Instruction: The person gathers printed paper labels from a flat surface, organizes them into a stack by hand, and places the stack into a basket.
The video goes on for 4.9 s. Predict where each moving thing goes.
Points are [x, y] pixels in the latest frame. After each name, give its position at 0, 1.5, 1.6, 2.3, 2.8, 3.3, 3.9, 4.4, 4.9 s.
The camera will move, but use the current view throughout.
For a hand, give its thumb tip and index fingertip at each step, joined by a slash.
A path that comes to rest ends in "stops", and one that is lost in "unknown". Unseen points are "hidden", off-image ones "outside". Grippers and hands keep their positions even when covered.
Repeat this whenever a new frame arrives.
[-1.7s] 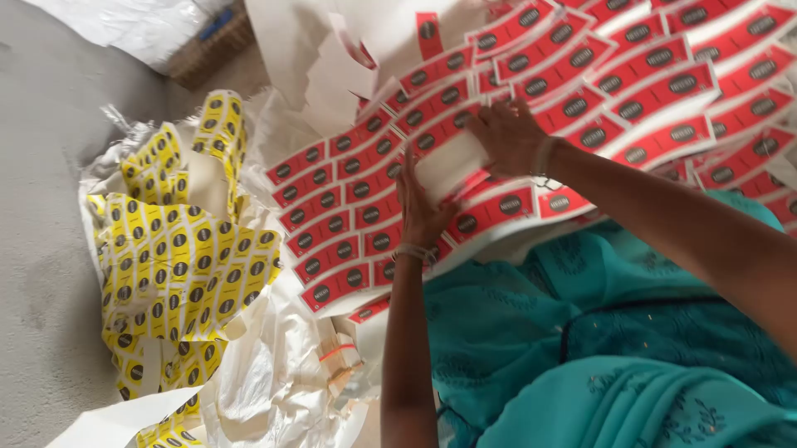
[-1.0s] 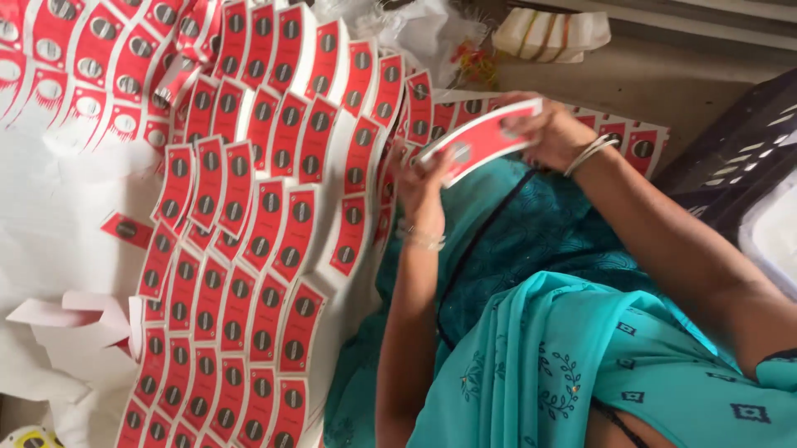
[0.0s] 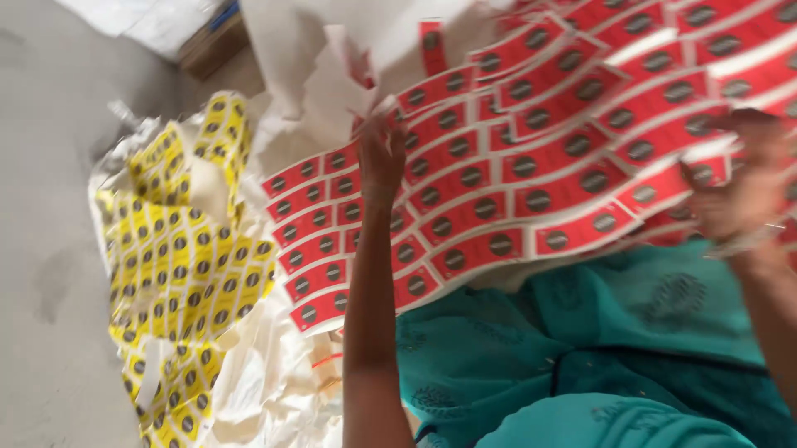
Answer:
bunch of red labels: hidden [466, 225] [474, 225] [512, 222] [485, 224] [547, 205] [563, 229] [558, 239] [534, 287]
left hand: [401, 140]/[392, 130] [380, 250]/[381, 241] [409, 235]/[393, 211] [483, 206]/[468, 201] [463, 215]/[462, 205] [493, 218]/[481, 194] [523, 221]/[517, 233] [524, 214]/[519, 222] [548, 269]/[544, 266]

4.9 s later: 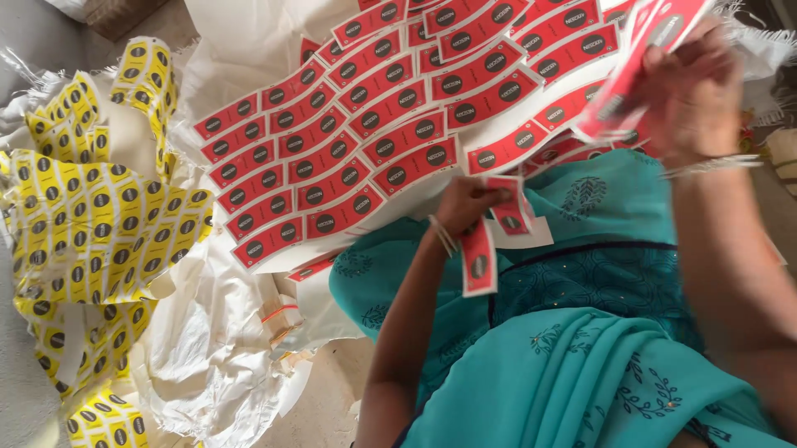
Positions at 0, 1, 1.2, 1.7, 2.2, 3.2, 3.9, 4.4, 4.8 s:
bunch of red labels: [496, 218] [480, 209] [451, 204] [479, 209] [475, 193] [515, 206] [466, 183] [517, 219] [503, 225]
left hand: [509, 198]/[504, 198] [465, 183]/[464, 184] [455, 193]/[445, 188] [465, 182]/[483, 180] [455, 164]/[453, 168] [507, 190]/[499, 216] [469, 190]/[477, 184] [499, 205]/[528, 206] [503, 201]/[512, 193]
right hand: [637, 82]/[636, 84] [555, 177]/[537, 164] [593, 157]/[573, 140] [516, 217]/[511, 179] [615, 142]/[614, 143] [534, 184]/[538, 173] [538, 209]/[517, 177] [532, 195]/[523, 185] [554, 164]/[521, 137]

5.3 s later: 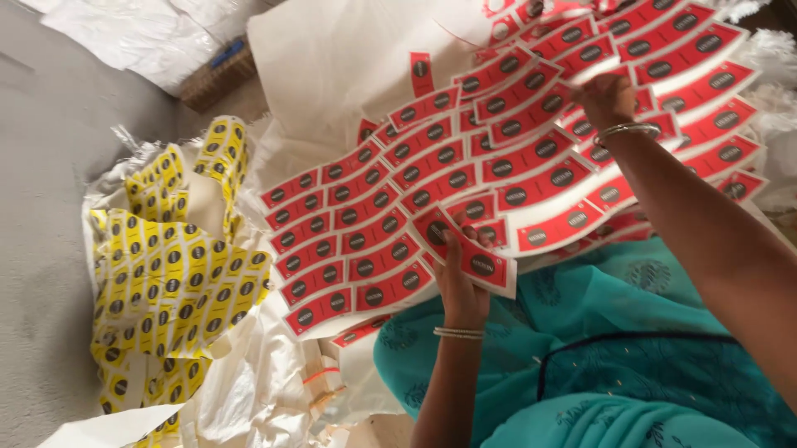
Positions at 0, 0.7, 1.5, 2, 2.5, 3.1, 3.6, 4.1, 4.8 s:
bunch of red labels: [464, 251] [548, 246] [551, 281] [500, 263] [460, 265] [461, 262] [465, 268] [517, 244] [553, 314]
left hand: [449, 235]/[461, 221] [510, 211]/[536, 201] [490, 234]/[536, 228] [491, 230]/[511, 217] [450, 232]/[465, 220] [451, 232]/[469, 223] [457, 237]/[474, 228] [471, 216]/[504, 206] [536, 277]/[546, 259]
right hand: [572, 93]/[582, 92] [593, 194]/[603, 185] [536, 297]/[512, 298] [505, 130]/[503, 133] [491, 67]/[501, 71] [488, 51]/[482, 50] [542, 77]/[550, 65] [500, 243]/[498, 246] [546, 232]/[530, 221]

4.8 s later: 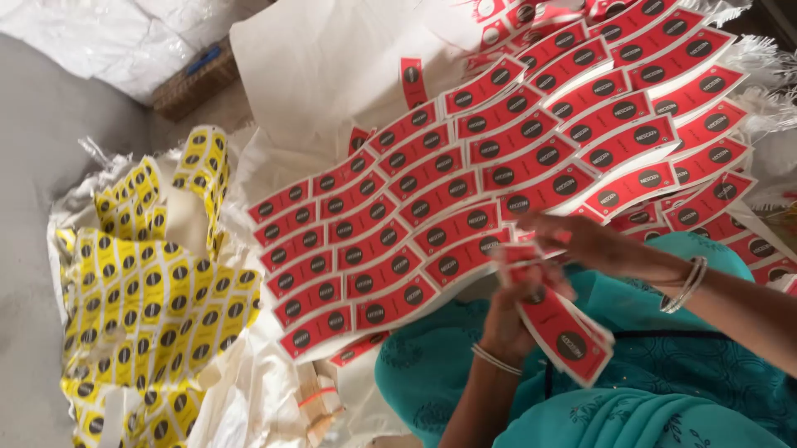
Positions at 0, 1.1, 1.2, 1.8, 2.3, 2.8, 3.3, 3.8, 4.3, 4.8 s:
bunch of red labels: [554, 317] [379, 127] [385, 122] [366, 133] [388, 130] [363, 118] [355, 127] [330, 160] [323, 149] [340, 118]
single red label: [412, 82] [374, 47] [376, 85] hidden hidden hidden hidden hidden hidden hidden
left hand: [534, 282]/[542, 262] [346, 124]/[353, 110] [342, 123]/[355, 105] [340, 124]/[338, 114] [342, 114]/[367, 106] [349, 112]/[345, 100] [337, 116]/[340, 103] [322, 147]/[320, 149] [312, 137]/[306, 136] [339, 113]/[339, 116]
right hand: [538, 233]/[520, 222] [386, 33]/[382, 40] [371, 75]/[374, 77] [410, 63]/[421, 39] [382, 84]/[368, 85] [411, 129]/[427, 132] [383, 124]/[395, 126] [365, 140]/[375, 128] [357, 73]/[362, 73] [428, 66]/[428, 66]

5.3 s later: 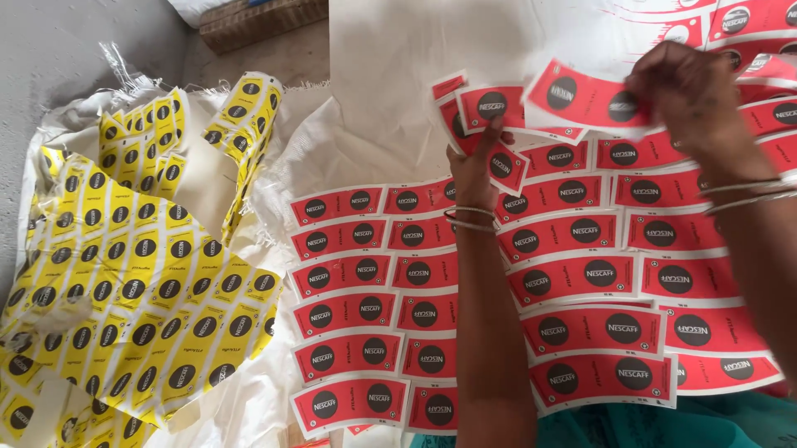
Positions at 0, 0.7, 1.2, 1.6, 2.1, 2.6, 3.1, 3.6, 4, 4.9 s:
bunch of red labels: [483, 131] [482, 132] [488, 123] [494, 133] [517, 146] [514, 142] [517, 139] [537, 144] [533, 144] outside
left hand: [495, 122]/[487, 118] [490, 126]/[488, 120] [495, 119]/[493, 115] [504, 124]/[504, 115] [532, 132]/[532, 120] [502, 123]/[518, 116] [536, 135]/[531, 121] [544, 142]/[542, 135] [530, 130]/[534, 121] outside
right hand: [637, 81]/[635, 89] [619, 156]/[613, 143] [530, 214]/[552, 152] [610, 142]/[647, 85] [617, 157]/[628, 139] [622, 72]/[625, 87] [585, 124]/[577, 81] [605, 130]/[577, 109] [553, 123]/[570, 107] outside

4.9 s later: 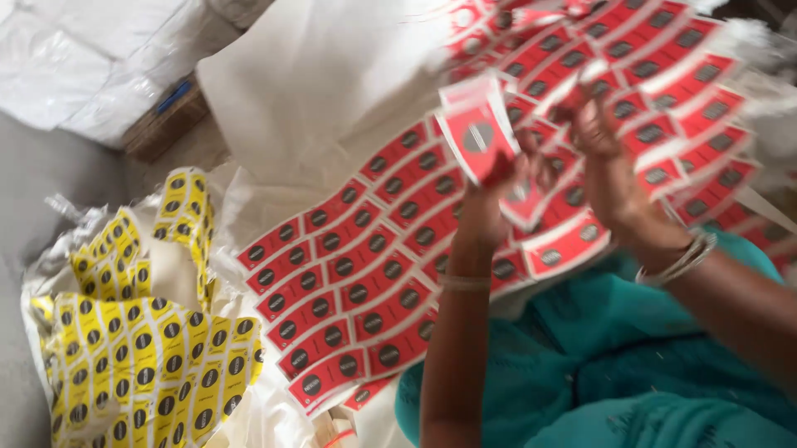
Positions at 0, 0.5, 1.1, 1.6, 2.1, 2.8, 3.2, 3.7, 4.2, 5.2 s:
bunch of red labels: [489, 149] outside outside outside outside stops
single red label: hidden [742, 183] [742, 183] [742, 183] [742, 183] outside outside outside outside hidden
left hand: [528, 163]/[533, 148] [664, 233]/[665, 224] [722, 259]/[714, 251] [679, 294]/[681, 275] [633, 412]/[640, 404] [678, 353]/[675, 341] [790, 261]/[779, 264] [742, 262]/[723, 268] [721, 298]/[715, 296] [716, 294]/[712, 293]
right hand: [590, 121]/[570, 100] [726, 217]/[675, 215] [753, 245]/[782, 201] outside outside [783, 201]/[779, 201] outside outside outside [786, 304]/outside

